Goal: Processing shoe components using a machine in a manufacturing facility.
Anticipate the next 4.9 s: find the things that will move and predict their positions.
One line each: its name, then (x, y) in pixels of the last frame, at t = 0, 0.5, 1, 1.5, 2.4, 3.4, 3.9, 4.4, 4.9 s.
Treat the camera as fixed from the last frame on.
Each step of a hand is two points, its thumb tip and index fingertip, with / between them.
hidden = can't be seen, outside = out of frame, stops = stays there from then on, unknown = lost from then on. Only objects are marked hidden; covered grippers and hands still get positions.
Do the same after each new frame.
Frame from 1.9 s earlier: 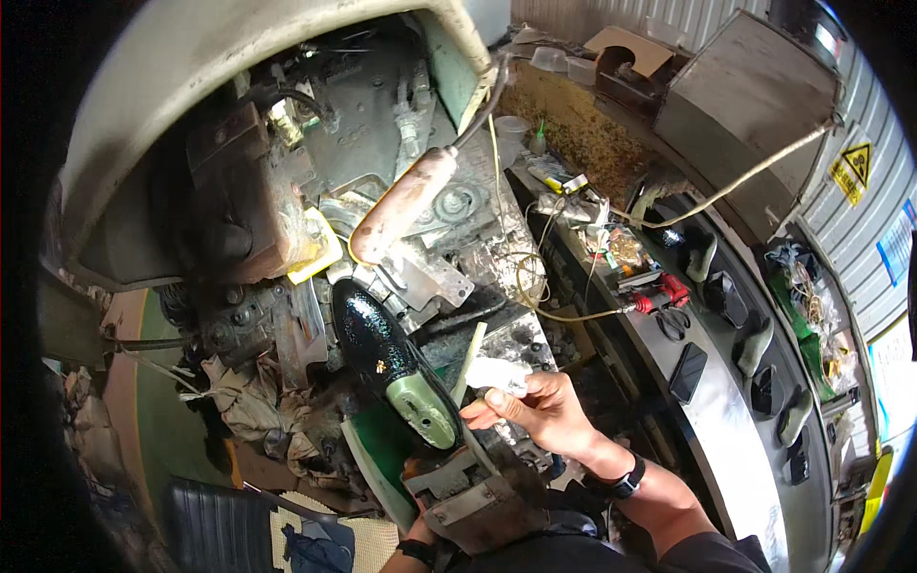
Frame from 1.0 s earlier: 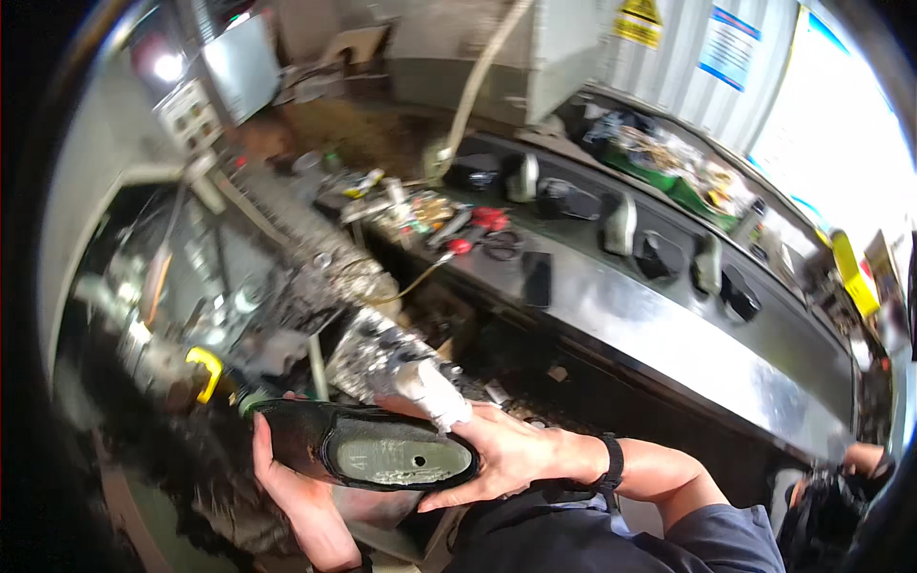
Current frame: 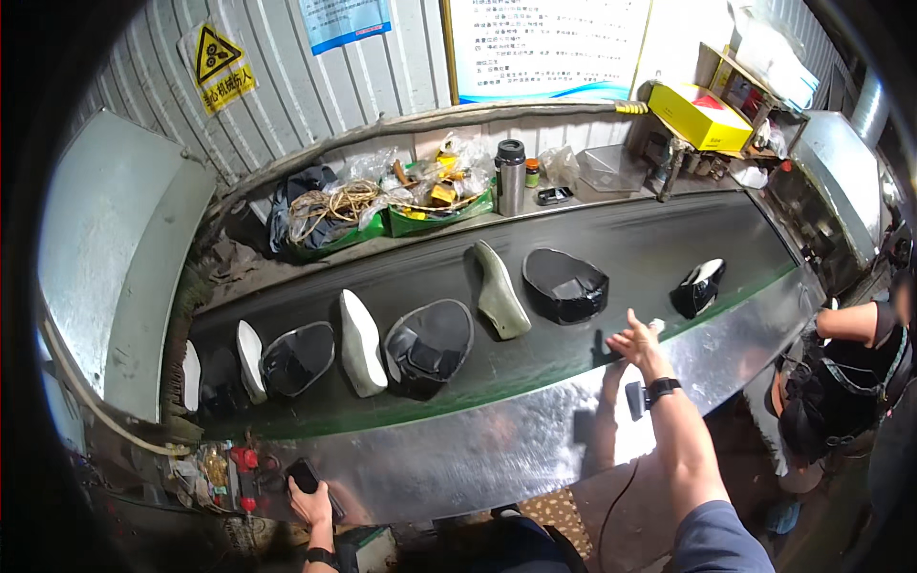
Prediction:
pale green shoe last: (500, 291) (515, 278) (528, 401) (432, 503) (435, 505) (431, 543) outside outside hidden
glossy black shoe upper: (565, 286) (570, 244) (608, 363) (552, 463) (431, 488) (411, 515) outside outside hidden
left hand: (333, 474)/(301, 465) (410, 528)/(400, 512) (481, 495)/(474, 471) (462, 520)/(449, 478) (405, 438)/(408, 438) (382, 467)/(373, 471) outside unknown
right hand: (653, 315)/(656, 327) (529, 321)/(543, 281) (567, 429)/(588, 369) (603, 518)/(606, 505) (492, 553)/(468, 542) (459, 518)/(479, 474) outside outside outside

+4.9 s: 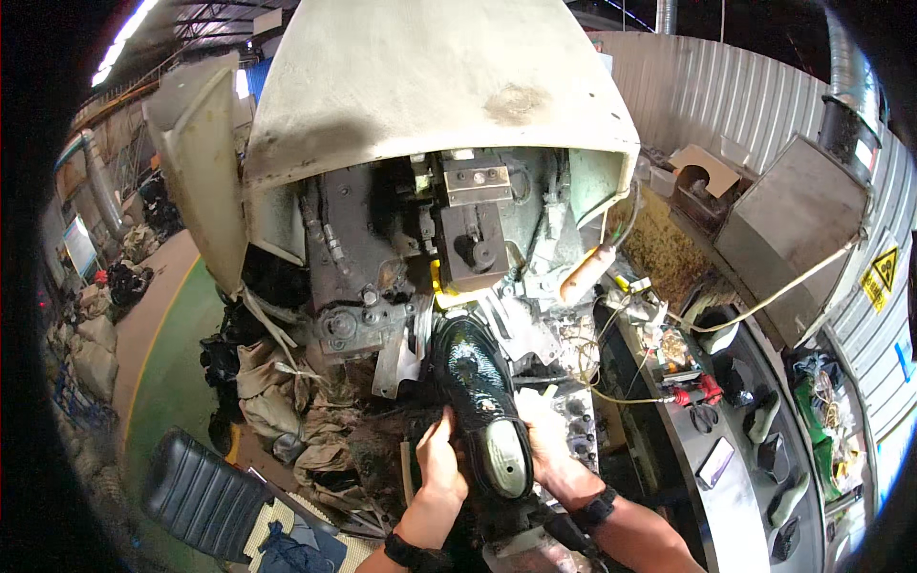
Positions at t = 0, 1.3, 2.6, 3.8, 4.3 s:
pale green shoe last: (496, 437) (488, 433) (492, 432) (492, 432) (444, 551)
glossy black shoe upper: (476, 380) (473, 385) (477, 379) (477, 379) (371, 515)
left hand: (446, 408)/(463, 403) (447, 412)/(461, 409) (380, 521)/(381, 517) (465, 534)/(465, 522) (307, 472)/(311, 447)
right hand: (516, 404)/(516, 399) (513, 396)/(500, 398) (605, 476)/(606, 484) (602, 442)/(595, 443) outside/(475, 519)

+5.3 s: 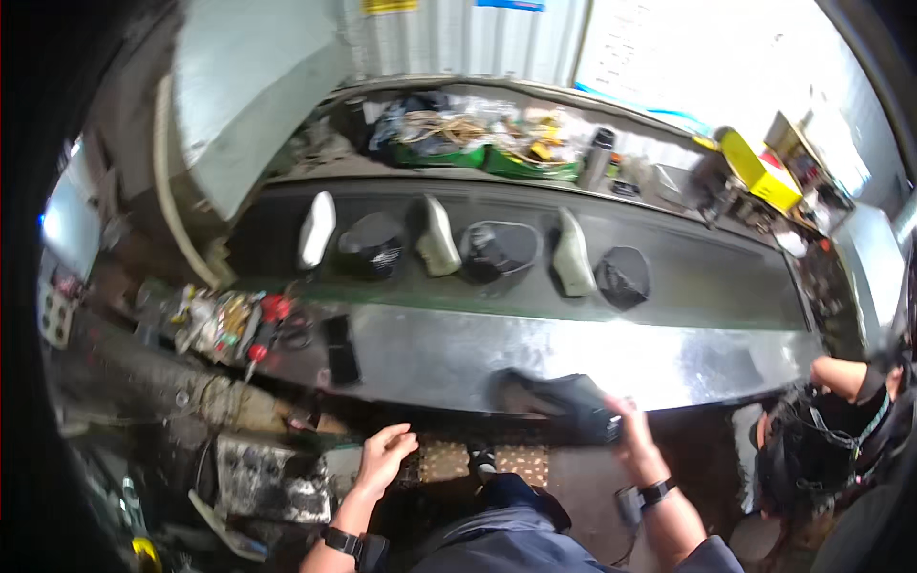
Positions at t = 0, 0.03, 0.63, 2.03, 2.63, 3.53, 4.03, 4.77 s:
pale green shoe last: (567, 397) (578, 392) (770, 345) stops
glossy black shoe upper: (556, 401) (580, 394) (770, 345) stops
pale green shoe last: (572, 254) (572, 254) (572, 254) (508, 368) (512, 338) (506, 361) (517, 401) (491, 413)
glossy black shoe upper: (623, 276) (623, 276) (642, 272) (612, 362) (486, 349) (509, 367) (517, 358) (472, 378)
left hand: (412, 431)/(411, 422) (414, 433)/(412, 424) (422, 401)/(417, 394) (536, 366)/(508, 347) (466, 312)/(474, 335) (473, 312)/(504, 335) (505, 312)/(496, 314) (460, 332)/(445, 336)
right hand: (603, 402)/(602, 394) (638, 392)/(630, 391) (639, 282)/(636, 295) (607, 406)/(628, 383) (483, 440)/(510, 412) (523, 456)/(536, 424) (503, 428)/(551, 390) (497, 442)/(511, 392)

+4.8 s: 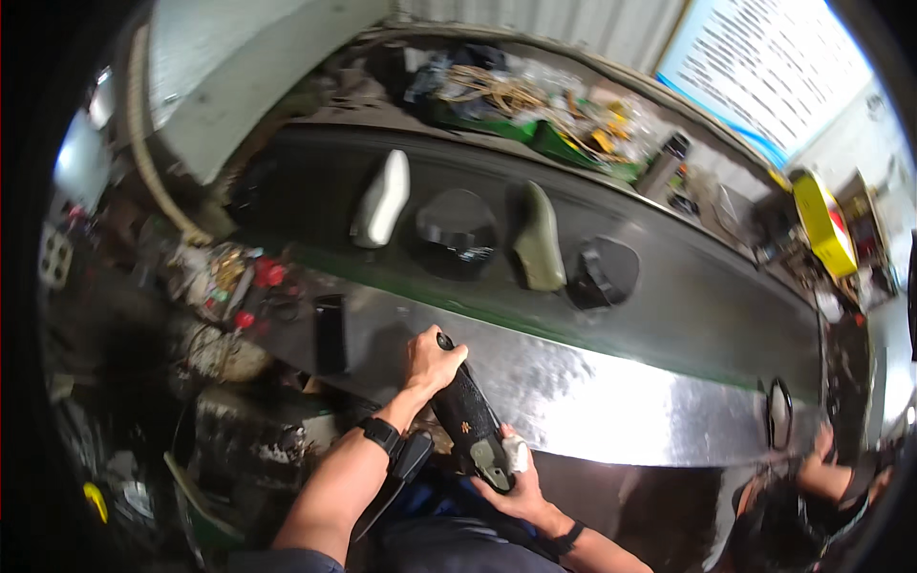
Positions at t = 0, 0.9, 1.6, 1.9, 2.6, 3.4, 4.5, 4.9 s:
pale green shoe last: (480, 437) outside (169, 534) (176, 527) (183, 525) (176, 533) (185, 526) (193, 518)
glossy black shoe upper: (464, 413) (185, 568) (145, 522) (149, 514) (153, 510) (149, 517) (154, 510) (155, 509)
left hand: (462, 348)/(444, 347) (134, 524)/(145, 519) (163, 537)/(167, 531) (170, 532)/(177, 531) (178, 529)/(183, 521) (165, 534)/(161, 512) (179, 529)/(184, 519) (256, 530)/(252, 523)
right hand: (478, 479)/(504, 432) (201, 539)/(206, 534) (157, 504)/(161, 488) (164, 492)/(165, 479) (166, 490)/(171, 485) (162, 498)/(170, 489) (169, 493)/(173, 486) (177, 472)/(190, 463)

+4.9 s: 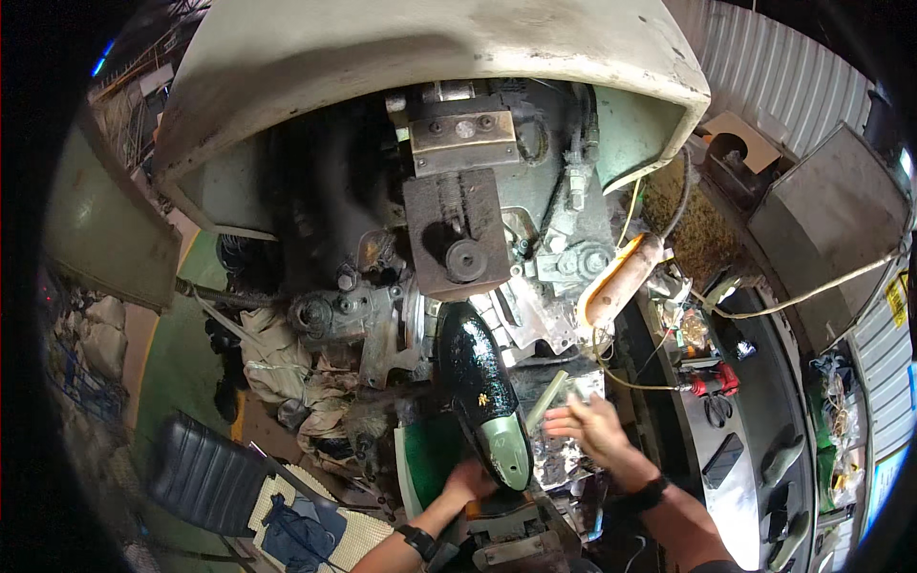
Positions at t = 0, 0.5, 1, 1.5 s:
pale green shoe last: (499, 430) (499, 430) (428, 556) (612, 531)
glossy black shoe upper: (476, 370) (476, 370) (354, 509) (594, 496)
left hand: (479, 472)/(479, 463) (464, 519)/(458, 499) (285, 477)/(303, 462) (591, 449)/(600, 446)
right hand: (567, 395)/(564, 395) (629, 415)/(627, 410) outside/(489, 571) outside/(698, 542)

